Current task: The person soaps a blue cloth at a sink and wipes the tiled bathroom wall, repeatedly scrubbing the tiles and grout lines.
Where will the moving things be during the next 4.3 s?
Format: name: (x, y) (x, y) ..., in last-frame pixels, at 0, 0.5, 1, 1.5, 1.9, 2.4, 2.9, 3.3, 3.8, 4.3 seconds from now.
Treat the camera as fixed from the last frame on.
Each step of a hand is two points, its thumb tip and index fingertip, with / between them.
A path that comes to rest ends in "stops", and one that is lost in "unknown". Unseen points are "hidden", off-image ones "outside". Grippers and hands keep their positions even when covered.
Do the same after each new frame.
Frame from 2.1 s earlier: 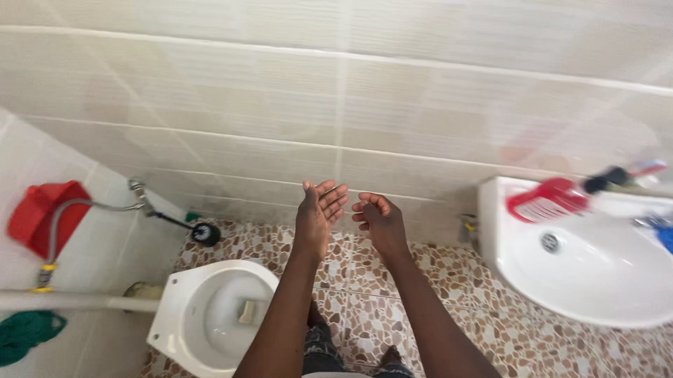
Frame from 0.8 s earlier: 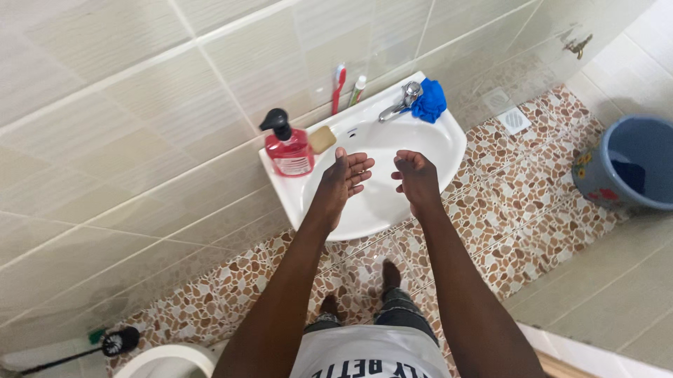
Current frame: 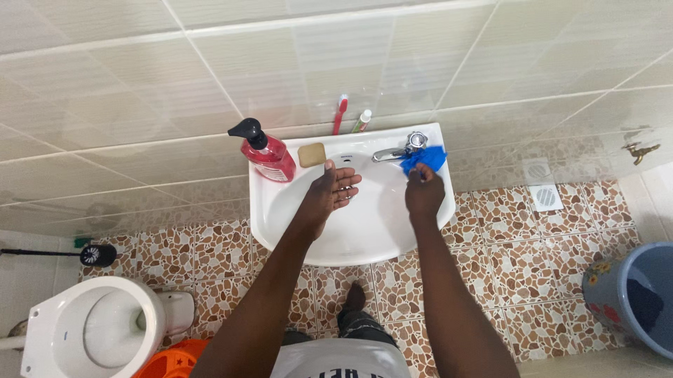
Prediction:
blue cloth: (424, 161) (368, 185) (179, 210) (41, 137) outside outside outside outside (9, 89) outside
left hand: (328, 162)/(353, 173) (326, 195)/(343, 190) (161, 205)/(157, 184) (30, 138)/(28, 112) outside outside outside outside outside outside
right hand: (413, 168)/(419, 163) (373, 185)/(383, 187) (201, 217)/(208, 209) (50, 157)/(50, 141) outside/(14, 75) outside outside outside (7, 45)/(19, 59) (47, 88)/(52, 74)

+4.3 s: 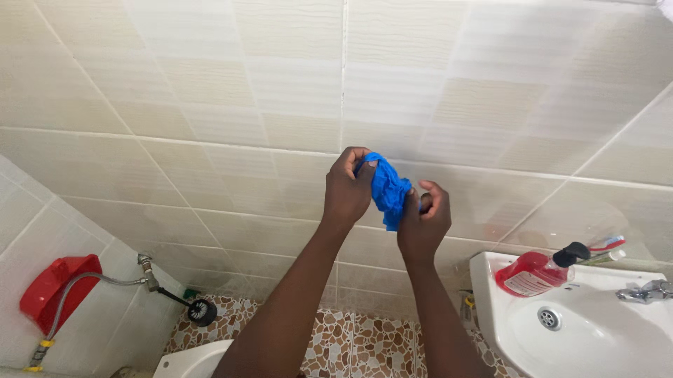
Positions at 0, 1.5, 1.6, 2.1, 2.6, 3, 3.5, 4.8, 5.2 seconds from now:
blue cloth: (387, 190) (347, 185) (356, 168) (403, 100) (388, 82) (404, 59) (428, 52) (439, 3) (386, 43)
left hand: (372, 160)/(371, 157) (370, 139)/(370, 138) (356, 127)/(354, 125) (339, 96)/(328, 79) (315, 84)/(309, 82) (345, 91)/(339, 80) (365, 113)/(361, 86) (350, 109)/(348, 96) (403, 60)/outside
right hand: (412, 193)/(421, 185) (363, 171)/(366, 172) (376, 161)/(384, 161) (377, 104)/(409, 76) (346, 93)/(383, 42) (365, 71)/(397, 37) (391, 55)/(460, 11) (382, 4)/outside (360, 62)/(362, 8)

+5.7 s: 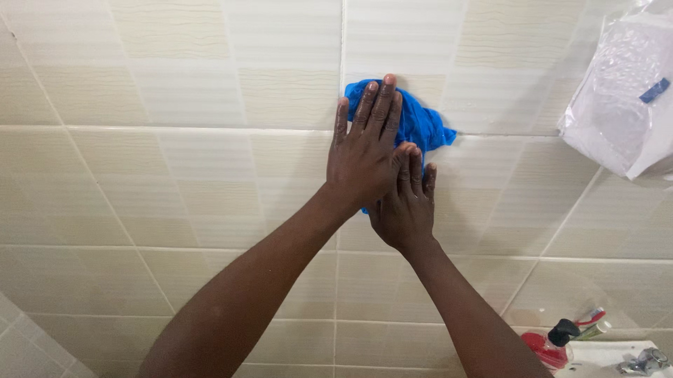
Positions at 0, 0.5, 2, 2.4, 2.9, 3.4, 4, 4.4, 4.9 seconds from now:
blue cloth: (396, 130) (368, 119) (353, 112) (334, 122) (315, 132) (315, 145) (305, 161) (327, 155) (310, 114)
left hand: (413, 145)/(395, 92) (370, 109)/(359, 63) (391, 114)/(368, 57) (344, 103)/(333, 72) (337, 127)/(313, 82) (330, 134)/(326, 102) (331, 169)/(307, 124) (348, 157)/(345, 126) (353, 117)/(327, 58)
right hand: (363, 193)/(397, 152) (357, 206)/(366, 169) (360, 206)/(361, 182) (353, 209)/(352, 194) (348, 205)/(346, 198) (341, 209)/(341, 202) (341, 213)/(338, 200) (325, 213)/(328, 203) (320, 205)/(318, 193)

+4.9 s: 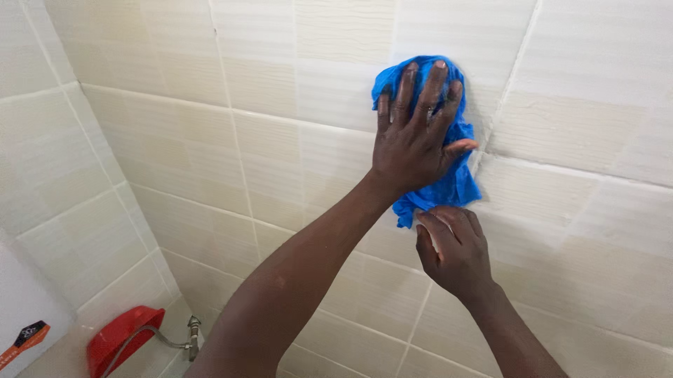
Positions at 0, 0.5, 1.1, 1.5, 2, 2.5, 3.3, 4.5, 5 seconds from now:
blue cloth: (429, 139) (395, 112) (372, 107) (357, 113) (304, 96) (303, 127) (304, 172) (293, 215) (332, 212)
left hand: (475, 146)/(460, 88) (410, 117)/(396, 56) (398, 100)/(373, 41) (389, 121)/(348, 60) (322, 74)/(272, 40) (319, 119)/(285, 88) (307, 162)/(290, 133) (315, 210)/(280, 186) (356, 219)/(347, 183)
right hand: (420, 228)/(420, 215) (373, 196)/(386, 155) (350, 207)/(356, 161) (348, 192)/(354, 145) (335, 189)/(344, 148) (343, 190)/(343, 186) (348, 193)/(350, 193) (320, 234)/(318, 240) (356, 245)/(351, 245)

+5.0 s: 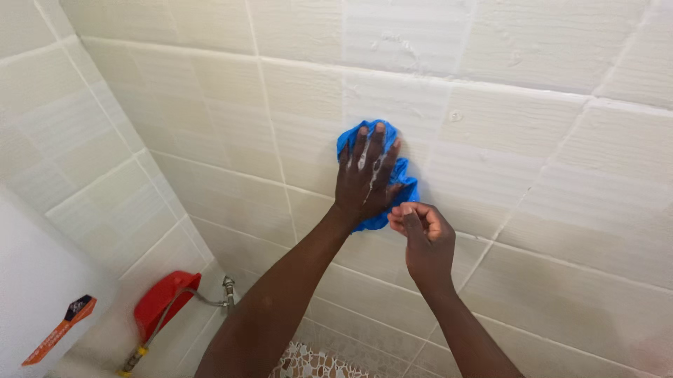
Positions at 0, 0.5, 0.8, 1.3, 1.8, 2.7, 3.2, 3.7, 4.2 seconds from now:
blue cloth: (379, 173) (424, 152) (428, 151) (444, 132) (421, 150) (428, 158) (446, 182) (445, 196) (456, 204)
left hand: (405, 180)/(397, 139) (456, 181)/(468, 116) (448, 162)/(469, 116) (433, 129)/(449, 103) (374, 154)/(370, 144) (393, 175)/(389, 166) (413, 192)/(409, 182) (436, 196)/(419, 184) (473, 232)/(466, 199)
right hand: (409, 210)/(401, 210) (385, 227)/(384, 220) (402, 218)/(405, 193) (415, 176)/(453, 136) (391, 176)/(387, 143) (401, 180)/(411, 156) (429, 211)/(448, 173) (442, 222)/(448, 192) (473, 243)/(475, 227)

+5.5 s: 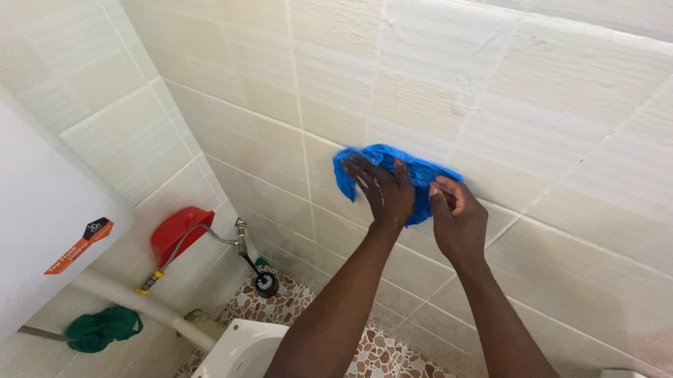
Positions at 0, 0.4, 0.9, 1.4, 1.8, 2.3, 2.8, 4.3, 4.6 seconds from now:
blue cloth: (394, 181) (373, 148) (360, 156) (342, 146) (343, 113) (362, 68) (391, 38) (446, 21) outside
left hand: (401, 158)/(353, 155) (392, 119)/(338, 106) (377, 136)/(333, 126) (345, 120)/(309, 122) (363, 93)/(317, 87) (389, 49)/(346, 17) (429, 22)/outside outside outside
right hand: (433, 191)/(438, 180) (415, 187)/(421, 177) (402, 170)/(402, 163) (402, 165)/(400, 166) (416, 160)/(413, 161) (475, 149)/(455, 154) (527, 133)/(500, 135) (395, 72)/(389, 18) outside

